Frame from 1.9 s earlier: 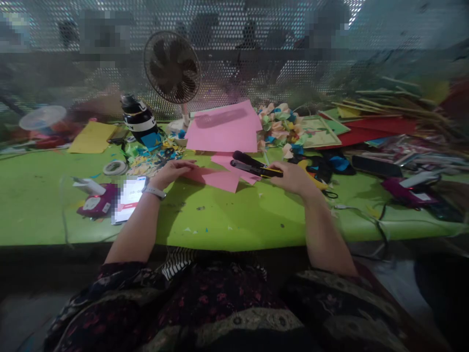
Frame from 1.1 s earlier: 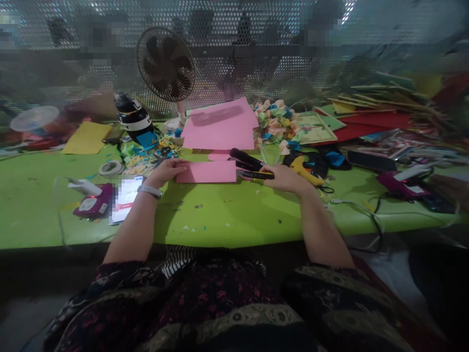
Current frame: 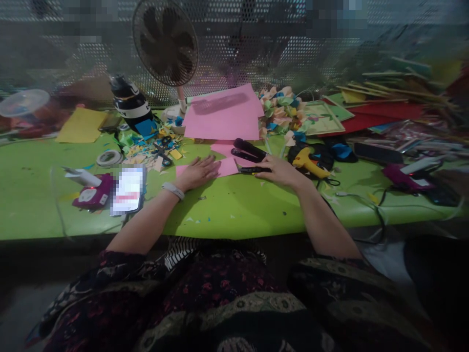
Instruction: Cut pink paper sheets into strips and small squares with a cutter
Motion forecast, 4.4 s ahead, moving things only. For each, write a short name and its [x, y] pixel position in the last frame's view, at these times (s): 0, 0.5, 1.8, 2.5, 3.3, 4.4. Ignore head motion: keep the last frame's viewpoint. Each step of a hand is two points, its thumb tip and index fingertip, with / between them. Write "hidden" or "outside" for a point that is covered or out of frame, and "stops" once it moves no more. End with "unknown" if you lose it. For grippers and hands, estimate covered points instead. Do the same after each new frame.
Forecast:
yellow and black utility cutter: [256, 170] [253, 172] [241, 176] [235, 174] [224, 179] [214, 182]
left hand: [217, 173]/[220, 162] [217, 173]/[220, 162] [218, 173]/[221, 162] [194, 173]/[193, 170] stops
right hand: [255, 175]/[248, 169] [254, 176]/[247, 171] [242, 181]/[234, 175] [236, 179]/[233, 174] [225, 183]/[223, 179] [217, 185]/[218, 182]

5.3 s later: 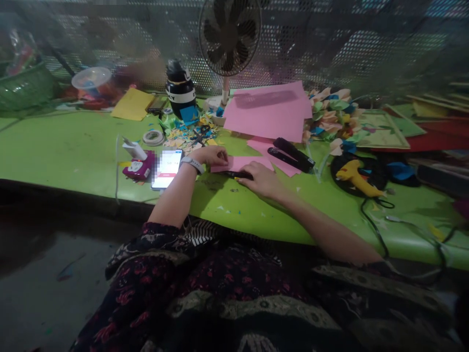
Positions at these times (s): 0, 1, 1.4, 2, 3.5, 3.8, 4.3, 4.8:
yellow and black utility cutter: [238, 175] [228, 193] [238, 192] stops
black stapler: [291, 155] [291, 155] [289, 154] [309, 134] hidden [298, 142] stops
folded pink paper strip: [240, 164] [241, 165] [236, 159] hidden [256, 158] [259, 158] [253, 161] [256, 144]
right hand: [236, 179]/[237, 177] [236, 185]/[233, 180] [285, 151]/[288, 140] [303, 143]/[306, 135] unknown

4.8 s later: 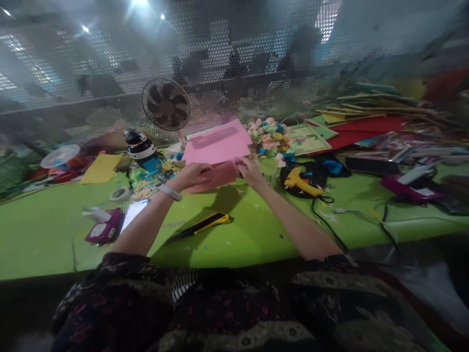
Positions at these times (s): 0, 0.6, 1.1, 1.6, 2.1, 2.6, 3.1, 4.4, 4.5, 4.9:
folded pink paper strip: [214, 176] [211, 183] [212, 184] [214, 183] [210, 174] [216, 183] [214, 180] [202, 181] stops
left hand: [209, 180]/[212, 176] [201, 187]/[200, 181] [200, 186]/[195, 179] [198, 183]/[192, 180] [194, 181]/[186, 171] [204, 189]/[203, 180] [200, 175]/[204, 188] [202, 180]/[200, 178] [203, 180]/[200, 178] [207, 186]/[204, 180]
right hand: [236, 167]/[232, 160] [226, 175]/[229, 172] [229, 177]/[232, 170] [227, 179]/[230, 173] [228, 180]/[234, 177] [227, 187]/[235, 187] [226, 179]/[232, 177] [216, 193]/[222, 194] [218, 187]/[224, 188] [218, 186]/[225, 187]

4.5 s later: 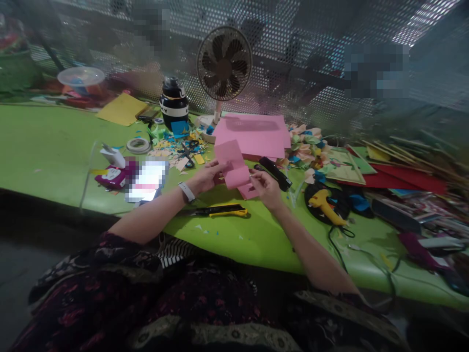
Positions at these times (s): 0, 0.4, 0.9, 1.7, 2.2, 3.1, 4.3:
folded pink paper strip: [232, 164] [235, 165] [238, 169] [242, 170] stops
left hand: [233, 164]/[229, 161] [237, 172]/[233, 164] [238, 182]/[236, 165] [241, 188]/[240, 173] [241, 187]/[239, 173] [242, 188]/[238, 172] [240, 192]/[237, 176]
right hand: [248, 178]/[249, 181] [249, 177]/[251, 179] [244, 180]/[248, 183] [247, 178]/[250, 182] [245, 180]/[249, 185] [242, 184]/[244, 189] [246, 189]/[248, 188]

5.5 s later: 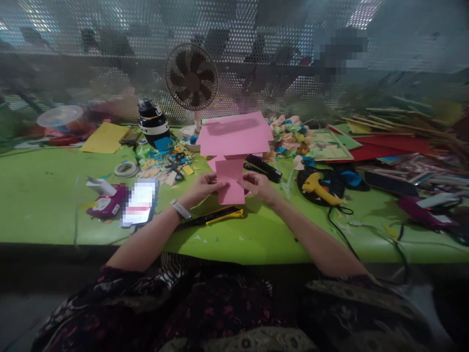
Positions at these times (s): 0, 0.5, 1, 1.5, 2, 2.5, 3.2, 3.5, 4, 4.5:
folded pink paper strip: [230, 181] [233, 181] [236, 191] [236, 189] [234, 186] [234, 187] [234, 186] [233, 186] [234, 192] [232, 196]
left hand: [231, 186]/[229, 180] [227, 184]/[226, 178] [223, 184]/[226, 183] [231, 185]/[225, 189] [230, 183]/[224, 188] [230, 184]/[222, 188] [230, 183]/[223, 188] [230, 187]/[227, 187] stops
right hand: [233, 185]/[236, 184] [238, 183]/[240, 179] [244, 181]/[240, 182] [243, 179]/[239, 180] [235, 182]/[241, 187] [237, 179]/[242, 189] [235, 182]/[240, 188] [235, 183]/[239, 187] [236, 181]/[239, 187] [231, 186]/[236, 192]

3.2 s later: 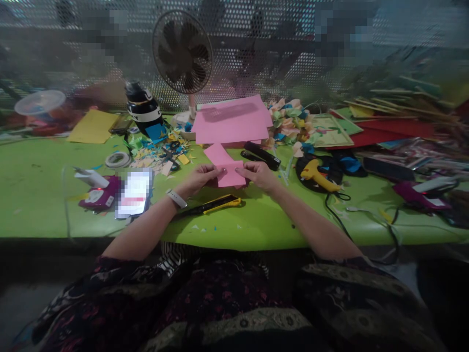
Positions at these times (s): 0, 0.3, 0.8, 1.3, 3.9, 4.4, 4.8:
folded pink paper strip: [231, 175] [230, 175] [232, 180] [229, 185] [209, 155] [218, 186] [219, 186]
small pink paper piece: hidden hidden hidden hidden [308, 124] [240, 175] [245, 179]
left hand: [227, 171]/[220, 177] [228, 175]/[225, 176] [230, 179]/[226, 179] [227, 176]/[226, 178] [200, 147]/[195, 153] [225, 174]/[222, 176] [227, 175]/[227, 174]
right hand: [232, 170]/[237, 177] [232, 171]/[236, 176] [233, 169]/[237, 176] [228, 174]/[233, 180] [304, 145]/[297, 146] [242, 166]/[229, 159] [262, 161]/[255, 147]

